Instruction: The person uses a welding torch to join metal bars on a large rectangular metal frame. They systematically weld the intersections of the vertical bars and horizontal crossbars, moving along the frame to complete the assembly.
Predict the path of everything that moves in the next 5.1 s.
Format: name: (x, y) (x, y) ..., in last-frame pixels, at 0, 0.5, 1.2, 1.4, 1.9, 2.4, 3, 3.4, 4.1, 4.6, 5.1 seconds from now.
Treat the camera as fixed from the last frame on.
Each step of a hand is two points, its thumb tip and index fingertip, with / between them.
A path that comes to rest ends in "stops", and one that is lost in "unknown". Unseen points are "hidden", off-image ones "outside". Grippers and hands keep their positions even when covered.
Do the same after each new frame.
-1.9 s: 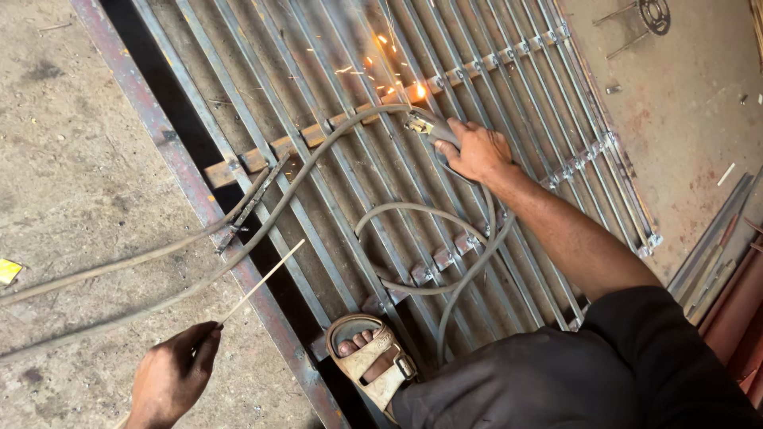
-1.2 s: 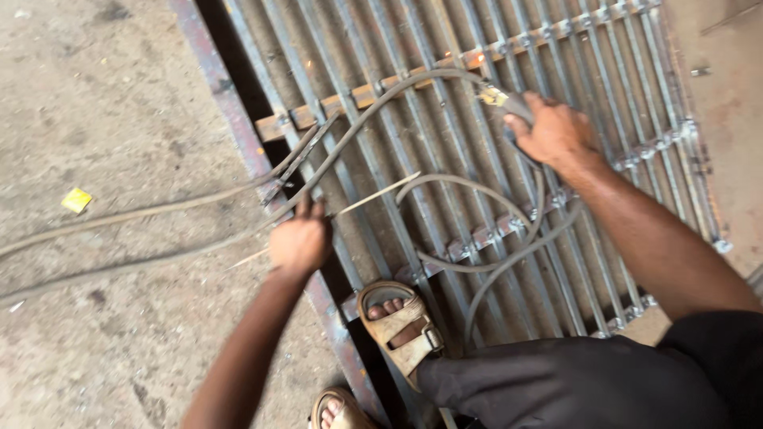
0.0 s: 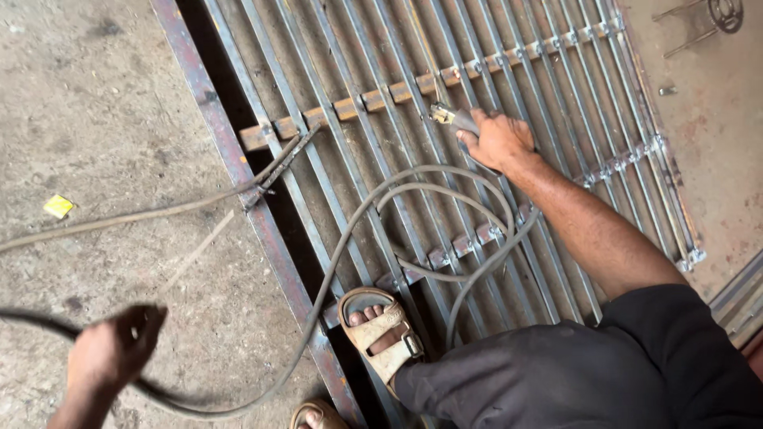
welding electrode holder: (463, 123) (461, 117) (462, 118) (462, 117) (462, 118) (460, 118) (458, 121) (454, 121) (452, 120) stops
long welding rod: (161, 292) (225, 298) (217, 290) (218, 296) (215, 298) (215, 300) (214, 299) (213, 301) stops
gray electrode holder cable: (298, 352) (311, 324) stops
left hand: (166, 313)/(161, 311) (242, 297)/(233, 307) (233, 289)/(226, 293) (234, 294)/(228, 294) (236, 294)/(230, 296) (237, 296)/(230, 293) (237, 295)/(231, 298) (236, 296)/(229, 302) stops
right hand: (461, 135)/(476, 114) (460, 132)/(475, 112) (460, 130)/(476, 107) (461, 131)/(476, 108) (460, 131)/(474, 107) (459, 131)/(475, 113) (457, 133)/(470, 109) (452, 134)/(467, 111) (448, 133)/(464, 109) stops

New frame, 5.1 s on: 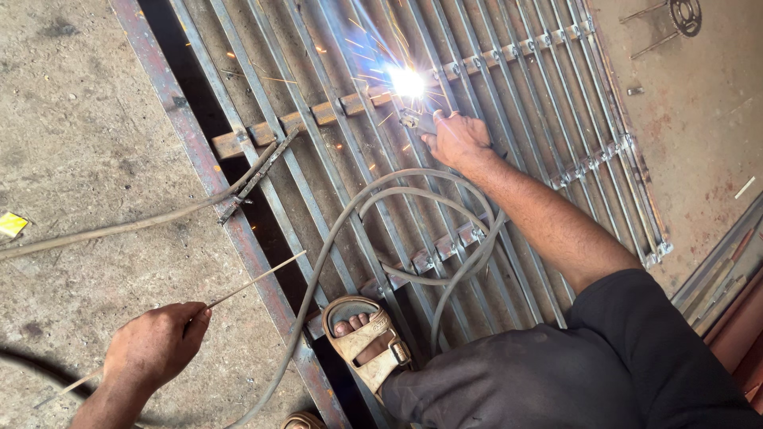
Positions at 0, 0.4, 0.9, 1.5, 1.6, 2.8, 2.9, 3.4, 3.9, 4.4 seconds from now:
welding electrode holder: (426, 124) (425, 125) (404, 126) stops
right hand: (425, 139)/(440, 115) (424, 138)/(439, 114) (406, 141)/(419, 115) stops

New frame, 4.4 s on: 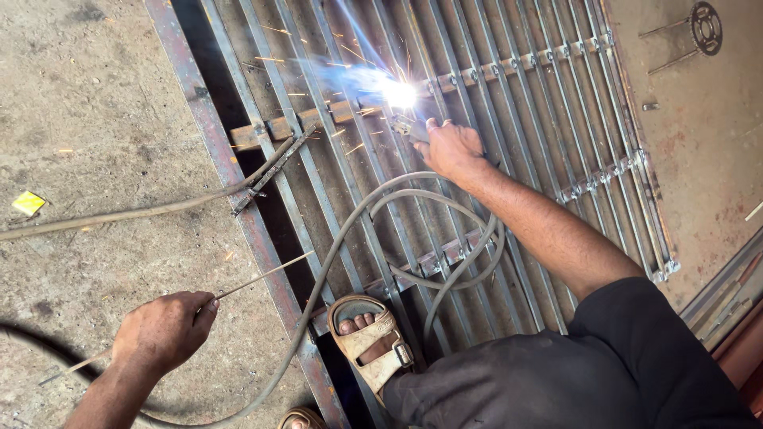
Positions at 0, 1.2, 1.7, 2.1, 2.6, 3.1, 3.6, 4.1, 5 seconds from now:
welding electrode holder: (417, 131) (412, 128) (391, 139) stops
long welding rod: (184, 315) (178, 296) (162, 348) (163, 326) (168, 326) (168, 329) (169, 329) (165, 328) (163, 330)
left hand: (213, 306)/(206, 314) (183, 300)/(179, 299) (166, 356)/(158, 343) (165, 341)/(158, 324) (169, 338)/(165, 322) (169, 345)/(166, 326) (172, 346)/(169, 324) (167, 347)/(160, 324) (168, 347)/(162, 326)
right hand: (417, 147)/(434, 123) (411, 147)/(427, 126) (397, 153)/(410, 128) stops

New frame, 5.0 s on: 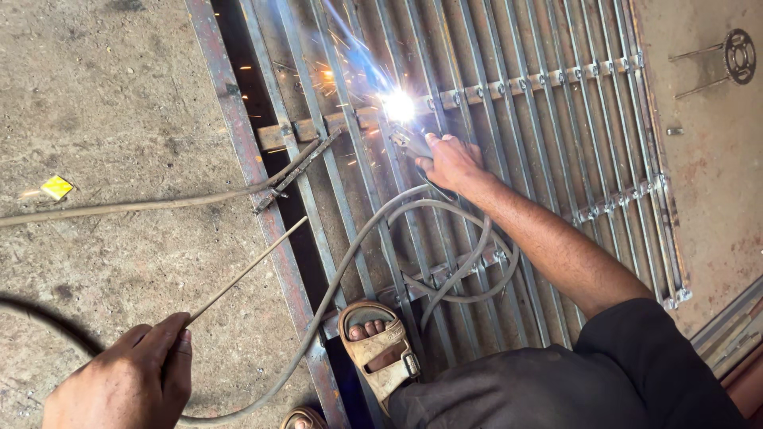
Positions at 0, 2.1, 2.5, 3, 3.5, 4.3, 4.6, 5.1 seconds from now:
welding electrode holder: (417, 147) (398, 139) (396, 148) (389, 152) stops
long welding rod: (182, 325) (186, 314) (179, 332) (175, 337) (175, 334) (174, 337) stops
left hand: (187, 343)/(181, 321) (186, 309)/(183, 291) (187, 339)/(183, 320) (187, 339)/(187, 319) (186, 338)/(186, 319) (186, 343)/(188, 322) stops
right hand: (418, 161)/(431, 140) (409, 161)/(419, 128) (410, 172)/(412, 141) (403, 172)/(407, 148) stops

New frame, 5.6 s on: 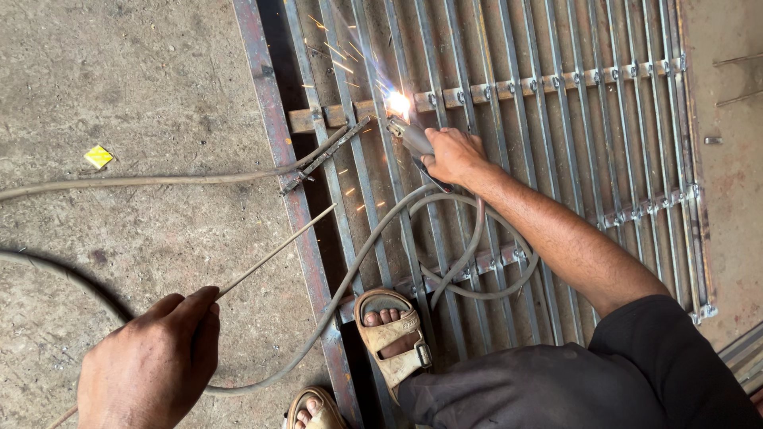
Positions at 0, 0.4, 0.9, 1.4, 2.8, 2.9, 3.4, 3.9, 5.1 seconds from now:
welding electrode holder: (415, 139) (416, 138) (415, 139) (414, 139) (417, 139) (415, 137) (439, 150) (407, 236) (460, 169)
long welding rod: (202, 310) (201, 311) (199, 310) (199, 310) (194, 314) (189, 317) (305, 191) (375, 223) hidden
left hand: (214, 316)/(214, 294) (214, 316)/(214, 297) (210, 317)/(212, 298) (209, 317)/(210, 298) (207, 321)/(206, 300) (203, 323)/(202, 302) (313, 215)/(304, 227) (377, 222)/(393, 235) unknown
right hand: (426, 162)/(432, 144) (426, 160)/(434, 145) (424, 159)/(432, 143) (425, 161)/(432, 144) (428, 159)/(435, 146) (426, 158)/(434, 144) (441, 130)/(440, 114) (408, 210)/(395, 206) (459, 133)/(442, 132)

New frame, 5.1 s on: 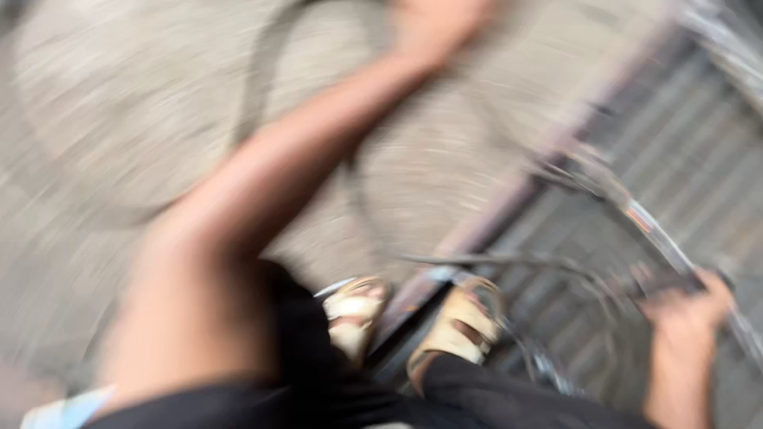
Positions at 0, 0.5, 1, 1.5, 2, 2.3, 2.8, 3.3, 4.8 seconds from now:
welding electrode holder: (668, 284) (397, 154) (639, 191) (620, 195) (619, 210) (385, 199) (640, 229) (639, 255) (594, 251)
long welding rod: hidden hidden (665, 132) (622, 217) (626, 155) (615, 124) (593, 62) (533, 96) (632, 43)
right hand: (712, 262)/(684, 250) (412, 175)/(406, 173) (661, 203)/(644, 202) (712, 233)/(694, 208) (610, 213)/(609, 184) (501, 169)/(491, 153) (647, 226)/(631, 213) (630, 279)/(614, 258) (597, 277)/(574, 255)

